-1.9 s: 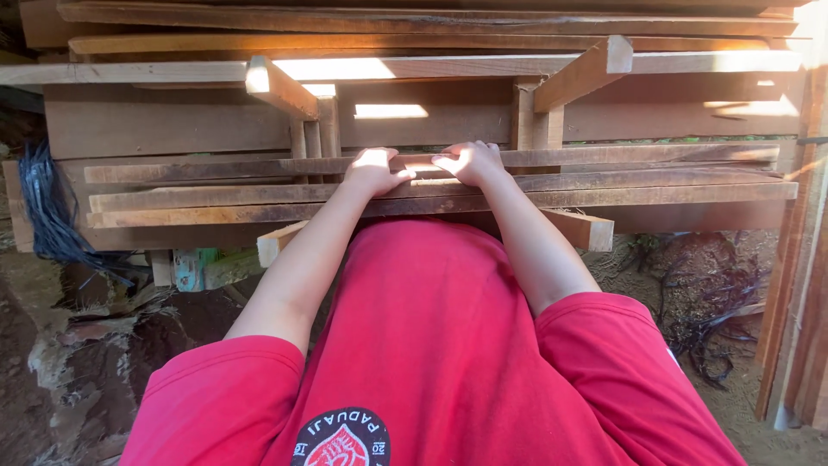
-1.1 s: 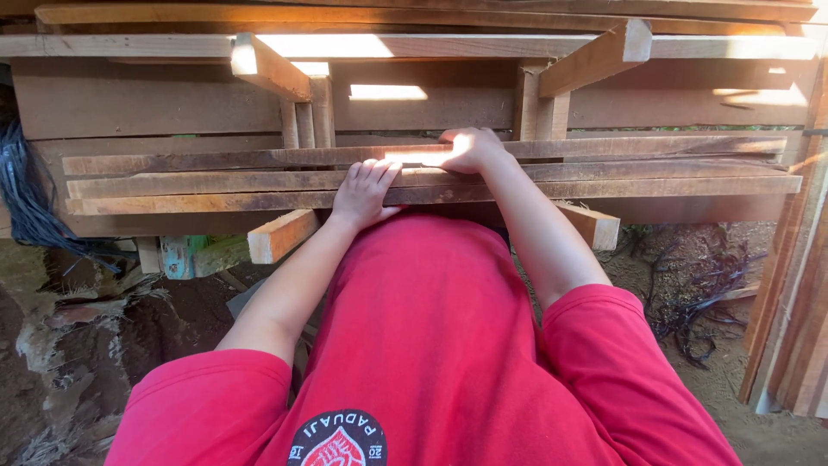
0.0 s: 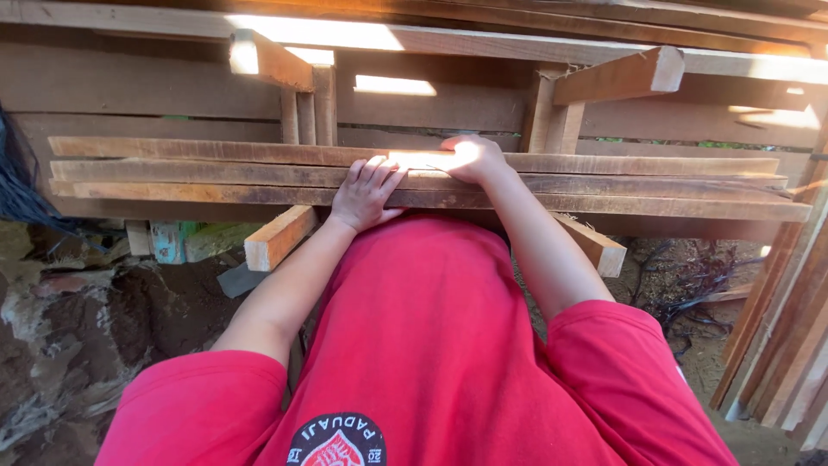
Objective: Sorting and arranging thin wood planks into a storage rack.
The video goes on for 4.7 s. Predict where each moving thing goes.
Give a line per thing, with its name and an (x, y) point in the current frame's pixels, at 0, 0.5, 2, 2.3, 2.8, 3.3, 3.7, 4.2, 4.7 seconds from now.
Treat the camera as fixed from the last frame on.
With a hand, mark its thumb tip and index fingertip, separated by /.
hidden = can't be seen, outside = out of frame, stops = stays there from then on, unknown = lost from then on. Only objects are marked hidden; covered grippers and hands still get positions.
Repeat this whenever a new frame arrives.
brown wood plank: (424, 159) (424, 160) (425, 155) (422, 151) (421, 132) (422, 157) (421, 154) stops
left hand: (403, 210)/(403, 168) (401, 210)/(403, 163) (400, 206)/(402, 152) (399, 207)/(402, 156) (399, 208)/(402, 156) (400, 209)/(403, 154) (398, 208)/(401, 155) (398, 206)/(402, 151) (416, 157)/(402, 150)
right hand: (442, 156)/(447, 156) (443, 159)/(450, 158) (422, 151)/(434, 152) (423, 153)/(436, 151) (428, 138)/(444, 125) (437, 158)/(446, 154) (434, 159)/(441, 156) (436, 157)/(439, 154) (428, 141)/(436, 136)

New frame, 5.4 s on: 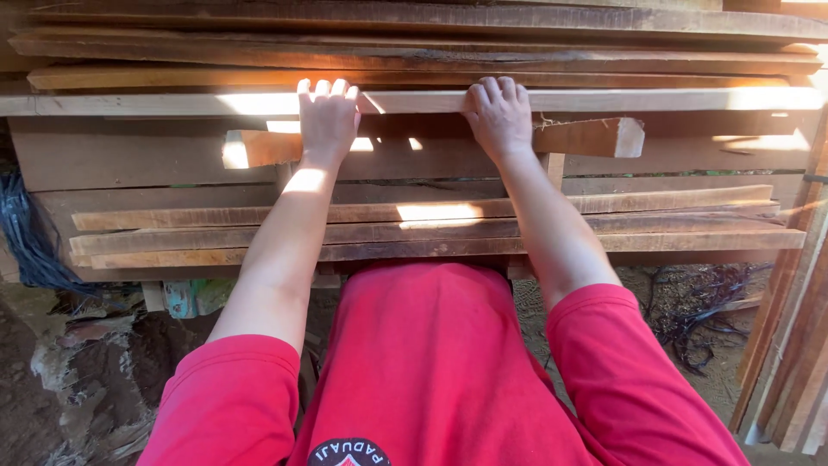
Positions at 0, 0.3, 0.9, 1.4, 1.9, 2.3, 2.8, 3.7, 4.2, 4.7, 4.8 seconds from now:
long pale wood plank: (411, 101) (417, 70) (438, 187) (419, 189) (414, 175) (410, 186) (412, 208) (409, 231) (409, 230) (410, 243) (410, 243)
left hand: (350, 107)/(345, 96) (351, 86)/(350, 63) (400, 193)/(393, 172) (396, 205)/(397, 178) (388, 187)/(390, 166) (394, 183)/(395, 176) (405, 221)/(390, 196) (402, 257)/(401, 248) (396, 241)/(381, 216) (402, 261)/(381, 230) (405, 277)/(378, 229)
right hand: (469, 104)/(478, 86) (480, 84)/(499, 50) (490, 198)/(504, 171) (465, 206)/(460, 177) (447, 189)/(444, 164) (433, 178)/(440, 178) (439, 205)/(440, 197) (421, 243)/(431, 225) (426, 243)/(429, 224) (408, 263)/(437, 248) (410, 266)/(439, 248)

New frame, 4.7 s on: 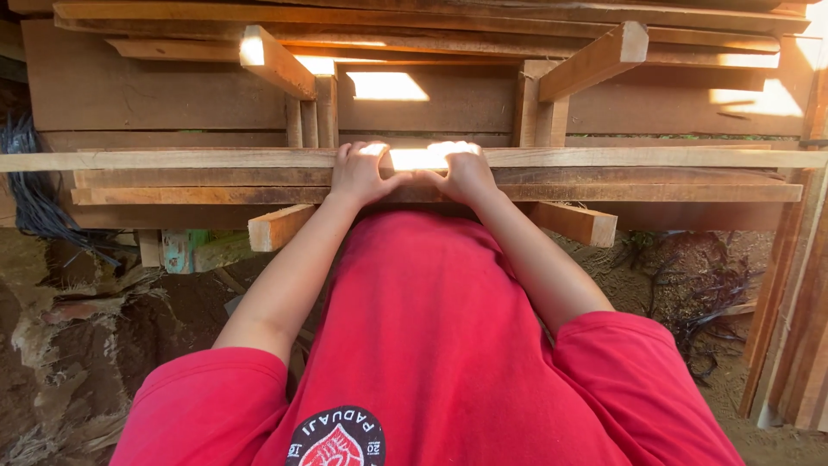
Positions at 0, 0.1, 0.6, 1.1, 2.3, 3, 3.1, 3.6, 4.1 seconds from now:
left hand: (408, 178)/(387, 149) (411, 193)/(385, 147) (394, 209)/(381, 148) (391, 206)/(382, 145) (394, 207)/(383, 146) (393, 206)/(383, 145) (393, 205)/(382, 144) (392, 206)/(381, 146) (407, 198)/(387, 148)
right hand: (414, 173)/(444, 164) (417, 178)/(446, 165) (419, 187)/(436, 151) (416, 173)/(435, 145) (432, 211)/(442, 148) (435, 207)/(447, 162) (435, 206)/(448, 163) (434, 209)/(450, 169) (421, 185)/(443, 149)

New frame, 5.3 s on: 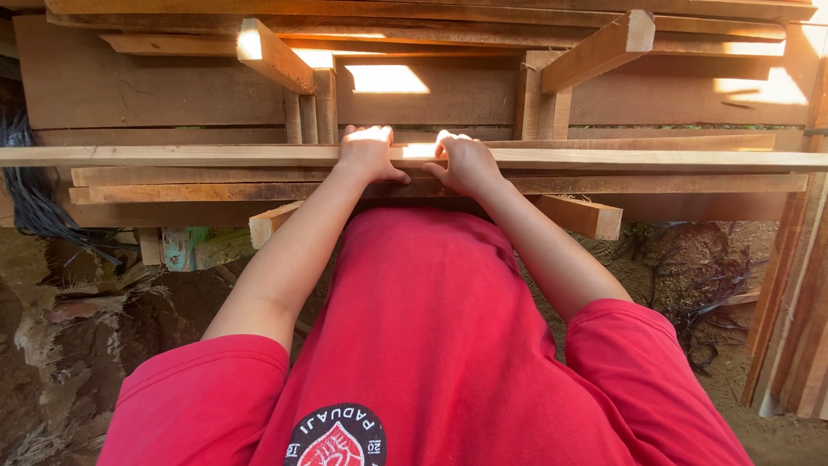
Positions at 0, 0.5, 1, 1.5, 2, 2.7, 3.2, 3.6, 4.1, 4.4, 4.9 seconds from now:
long pale wood plank: (417, 155) (417, 150) (416, 155) (416, 150) (414, 154) (411, 151) (416, 151) (416, 143) (415, 140) (417, 139) (425, 116)
left hand: (409, 183)/(388, 146) (410, 183)/(386, 141) (409, 184)/(387, 146) (405, 184)/(388, 143) (405, 186)/(388, 143) (402, 186)/(385, 141) (403, 188)/(387, 144) (393, 195)/(389, 129) (395, 194)/(388, 127) (420, 174)/(388, 128) (418, 141)/(400, 109)
right hand: (424, 169)/(442, 155) (429, 163)/(434, 143) (422, 169)/(436, 157) (416, 177)/(444, 158) (425, 164)/(438, 151) (417, 164)/(437, 145) (413, 175)/(440, 153) (429, 199)/(442, 151) (412, 161)/(439, 134) (412, 156)/(443, 137) (430, 106)/(439, 116)

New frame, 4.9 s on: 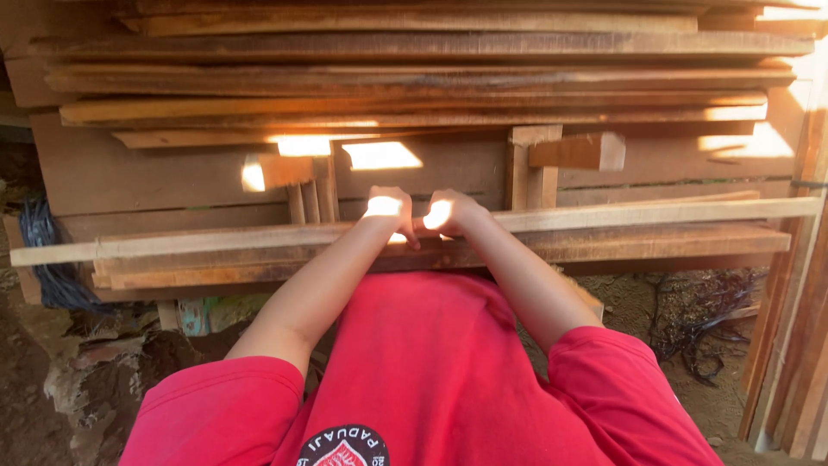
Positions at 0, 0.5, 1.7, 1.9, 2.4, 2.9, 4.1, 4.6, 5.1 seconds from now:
long orange-brown wood plank: hidden outside (437, 179) (434, 170) (421, 172) (414, 190) (421, 256) (421, 269) (420, 272)
left hand: (416, 249)/(398, 216) outside (367, 198)/(364, 173) (376, 183)/(375, 159) (399, 159)/(384, 154) (391, 177)/(380, 191) (394, 268)/(387, 251) (398, 280)/(393, 259) (396, 282)/(392, 261)
right hand: (425, 225)/(435, 231) outside (508, 197)/(509, 164) (493, 180)/(494, 156) (439, 167)/(455, 157) (443, 187)/(456, 191) (449, 264)/(452, 242) (449, 275)/(451, 253) (446, 279)/(450, 259)

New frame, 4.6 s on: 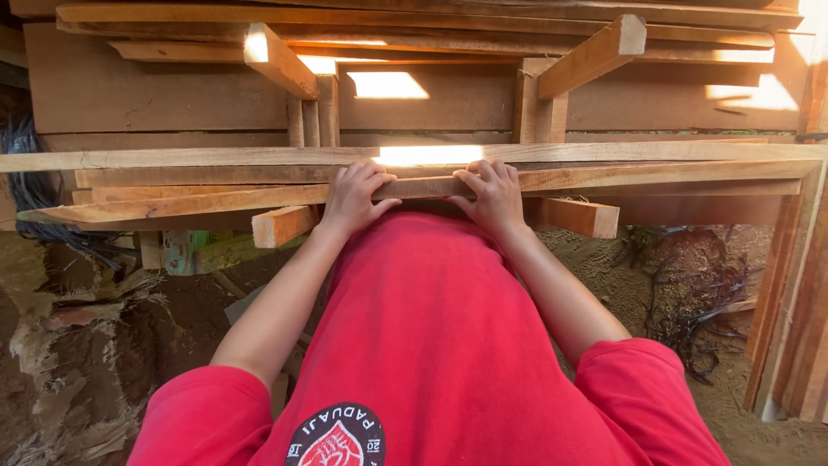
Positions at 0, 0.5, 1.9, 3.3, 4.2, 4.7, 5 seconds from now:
long pale wood plank: (417, 155) (417, 155) (417, 155) (404, 146) (415, 126) stops
long orange-brown wood plank: (424, 186) (423, 189) (421, 188) (411, 184) (418, 177) (427, 157) (422, 149)
left hand: (399, 201)/(395, 177) (397, 203)/(394, 180) (391, 206)/(388, 190) (391, 200)/(397, 174) (397, 194)/(399, 165) (395, 176)/(399, 149) (389, 160)/(394, 134)
right hand: (453, 199)/(457, 173) (451, 201)/(456, 176) (451, 205)/(448, 176) (390, 162)/(424, 155) (434, 182)/(461, 144) (434, 165)/(462, 127) (428, 151)/(460, 110)

